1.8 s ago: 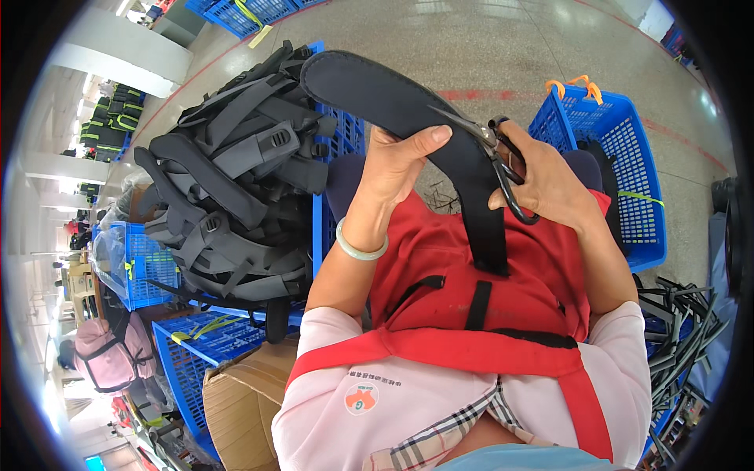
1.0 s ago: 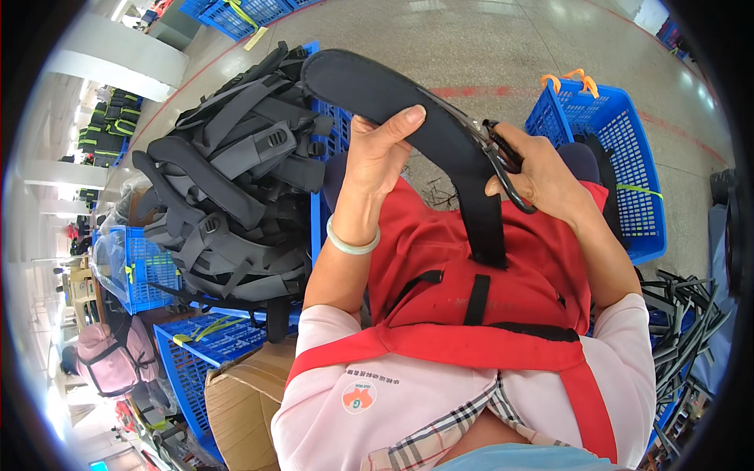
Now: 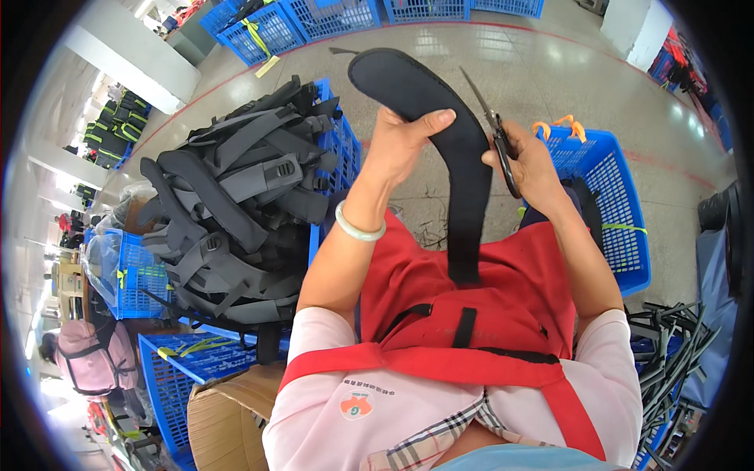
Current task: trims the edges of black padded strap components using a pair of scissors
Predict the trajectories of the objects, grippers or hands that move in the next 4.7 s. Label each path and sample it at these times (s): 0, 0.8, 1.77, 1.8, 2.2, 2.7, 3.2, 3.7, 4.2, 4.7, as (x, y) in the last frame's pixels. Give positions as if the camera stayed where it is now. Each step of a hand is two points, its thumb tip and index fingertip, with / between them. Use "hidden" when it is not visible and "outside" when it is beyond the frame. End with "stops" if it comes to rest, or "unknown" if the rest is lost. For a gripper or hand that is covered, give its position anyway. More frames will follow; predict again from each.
black-handled scissors: (496, 127) (513, 165) (491, 211) (490, 211) (494, 213) (495, 212) (525, 220) (553, 234) (573, 243) (582, 242)
black padded strap: (459, 139) (467, 206) (457, 209) (457, 210) (457, 211) (457, 211) (474, 224) (494, 242) (513, 253) (528, 245)
left hand: (445, 116)/(439, 99) (474, 179)/(469, 166) (453, 174)/(455, 166) (452, 174)/(455, 166) (453, 174)/(455, 170) (453, 173)/(455, 171) (488, 199)/(490, 193) (512, 225)/(514, 219) (530, 244)/(533, 235) (541, 262)/(544, 252)
right hand: (477, 157)/(495, 146) (484, 192)/(496, 184) (477, 250)/(494, 217) (476, 250)/(492, 217) (479, 254)/(493, 226) (477, 250)/(491, 228) (514, 258)/(535, 237) (544, 270)/(563, 242) (566, 280)/(583, 249) (590, 280)/(601, 249)

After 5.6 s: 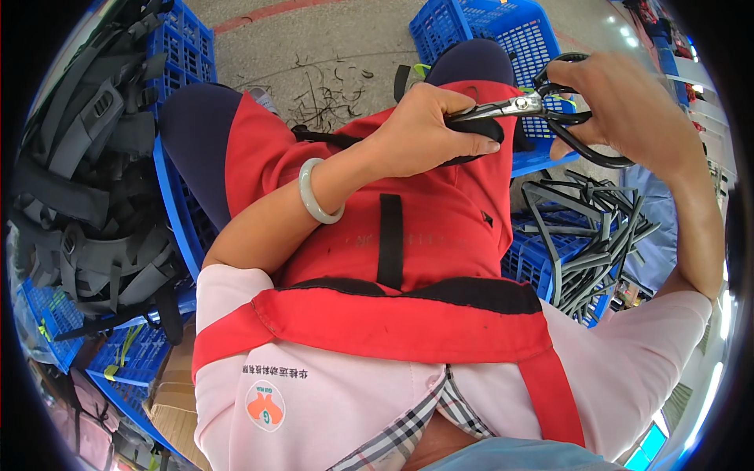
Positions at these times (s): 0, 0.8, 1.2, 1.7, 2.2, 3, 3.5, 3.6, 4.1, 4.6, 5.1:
black-handled scissors: (533, 107) (542, 54) (427, 91) (415, 107) (411, 113) (400, 111) (390, 87) (389, 111) (432, 62) (385, 78) (397, 81)
black padded strap: (474, 130) (404, 69) (264, 14) (284, 21) (290, 28) (301, 31) (340, 24) (351, 33) (310, 55) (298, 46) (295, 39)
left hand: (490, 148)/(476, 147) (411, 119)/(404, 138) (350, 61)/(343, 35) (358, 89)/(352, 69) (355, 92)/(350, 71) (352, 101)/(350, 79) (377, 133)/(384, 106) (343, 106)/(344, 76) (308, 46)/(310, 32) (303, 53)/(305, 32) (332, 70)/(324, 49)
right hand: (576, 121)/(561, 73) (496, 58)/(505, 58) (420, 142)/(428, 106) (411, 169)/(426, 123) (404, 156)/(421, 134) (394, 158)/(414, 128) (388, 118)/(393, 102) (399, 129)/(402, 110) (411, 100)/(415, 80) (392, 126)/(399, 82) (392, 114)/(401, 99)

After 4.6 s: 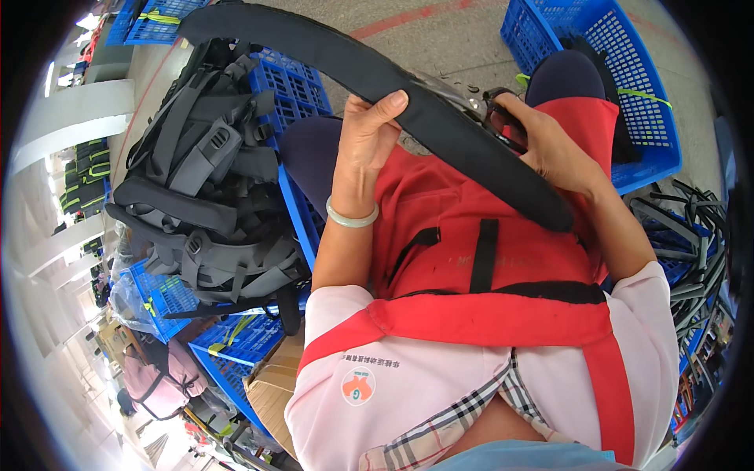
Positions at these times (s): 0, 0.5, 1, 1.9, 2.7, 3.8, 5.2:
black-handled scissors: (481, 112) (490, 117) (491, 130) (479, 127) (472, 127) (470, 128) (460, 129)
black padded strap: (395, 92) (390, 85) (374, 89) (375, 95) (379, 102) (392, 113) (395, 118)
left hand: (400, 99)/(398, 78) (430, 111)/(419, 91) (418, 120)/(410, 92) (402, 113)/(395, 93) (410, 125)/(407, 104) (418, 127)/(409, 115) (405, 127)/(401, 109)
right hand: (492, 159)/(494, 115) (490, 150)/(497, 133) (510, 173)/(504, 124) (495, 156)/(496, 129) (484, 160)/(486, 133) (482, 165)/(482, 127) (471, 164)/(473, 125)

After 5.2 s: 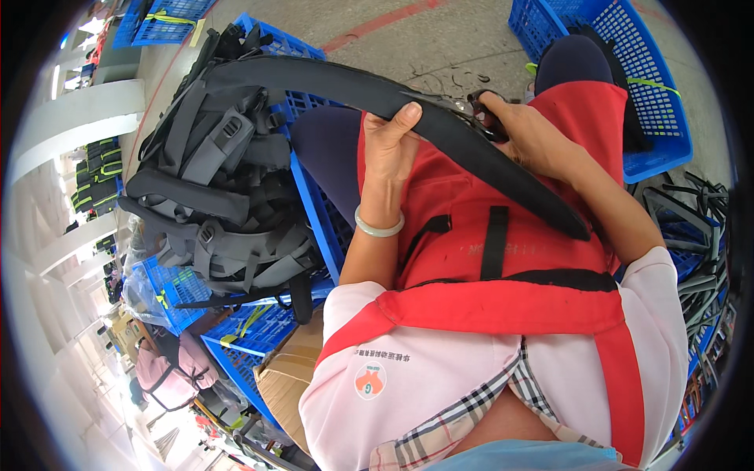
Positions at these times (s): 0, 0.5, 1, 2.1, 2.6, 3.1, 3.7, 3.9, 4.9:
black-handled scissors: (469, 112) (465, 111) (473, 93) (653, 109) (617, 101) (606, 45) (573, 16) (536, 18) (447, 109)
black padded strap: (403, 101) (409, 105) (425, 112) (633, 67) (608, 72) hidden hidden hidden hidden
black padded strap: (188, 194) (188, 194) (188, 194) (188, 194) (188, 194) (188, 194) (199, 188) (246, 156) (326, 101)
left hand: (413, 109)/(408, 92) (399, 102)/(396, 87) (400, 93)/(404, 84) (487, 75)/(491, 69) (493, 108)/(497, 102) (330, 86)/(330, 79) (206, 189)/(202, 187) (267, 161)/(256, 146) (341, 106)/(335, 97)
right hand: (481, 147)/(482, 108) (474, 137)/(480, 112) (468, 118)/(478, 107) (652, 93)/(651, 94) (605, 106)/(606, 109) (595, 45)/(595, 46) (567, 25)/(572, 18) (523, 33)/(525, 29) (454, 149)/(455, 123)

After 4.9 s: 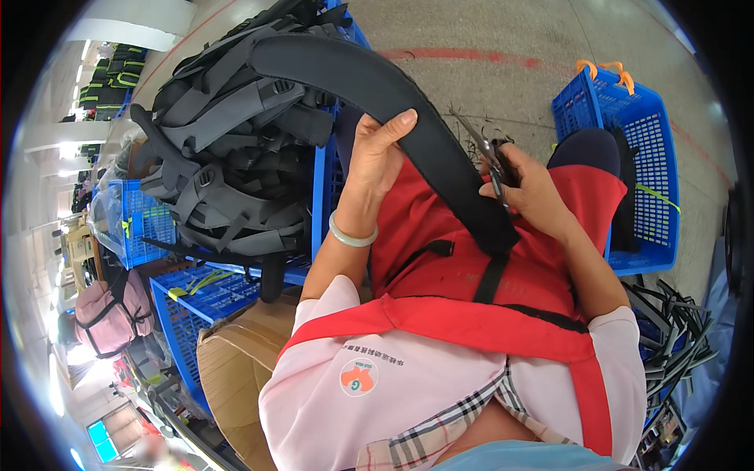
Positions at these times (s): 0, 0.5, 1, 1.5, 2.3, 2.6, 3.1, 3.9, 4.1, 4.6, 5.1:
black-handled scissors: (490, 157) (475, 147) (478, 150) (478, 145) (487, 150) (492, 152) (495, 135) (499, 144) (494, 140) (495, 134) (502, 133)
black padded strap: (403, 104) (411, 108) (415, 107) (411, 99) (421, 104) (424, 105) (425, 94) (427, 94) (427, 94) (432, 98) (435, 99)
left hand: (410, 113)/(409, 103) (429, 126)/(429, 114) (436, 127)/(434, 115) (429, 111)/(422, 96) (440, 119)/(434, 101) (446, 125)/(441, 107) (444, 111)/(436, 91) (444, 110)/(439, 92) (444, 111)/(439, 92) (434, 96)/(425, 78) (451, 107)/(444, 87)
right hand: (483, 192)/(491, 171) (462, 194)/(479, 146) (465, 198)/(482, 152) (462, 198)/(484, 144) (471, 191)/(488, 156) (476, 191)/(491, 162) (479, 187)/(498, 139) (485, 192)/(502, 150) (482, 188)/(505, 153) (481, 179)/(501, 150) (488, 175)/(505, 134)

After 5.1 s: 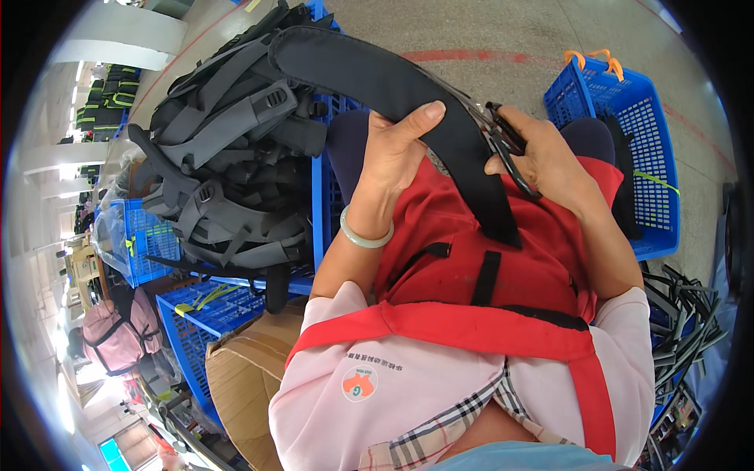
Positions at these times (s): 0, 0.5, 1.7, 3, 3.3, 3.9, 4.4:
black-handled scissors: (492, 130) (491, 120) (559, 94) (532, 158) (532, 155) (548, 163) (560, 167)
black padded strap: (422, 101) (424, 99) (506, 135) (480, 159) (485, 167) (489, 183) (498, 198)
left hand: (439, 108)/(431, 89) (444, 109)/(432, 88) (500, 157)/(498, 134) (477, 122)/(480, 116) (488, 133)/(488, 124) (503, 153)/(505, 143) (515, 178)/(518, 165)
right hand: (481, 173)/(495, 131) (484, 185)/(499, 121) (524, 106)/(536, 110) (518, 201)/(544, 158) (519, 204)/(545, 164) (542, 208)/(562, 176) (566, 207)/(579, 171)

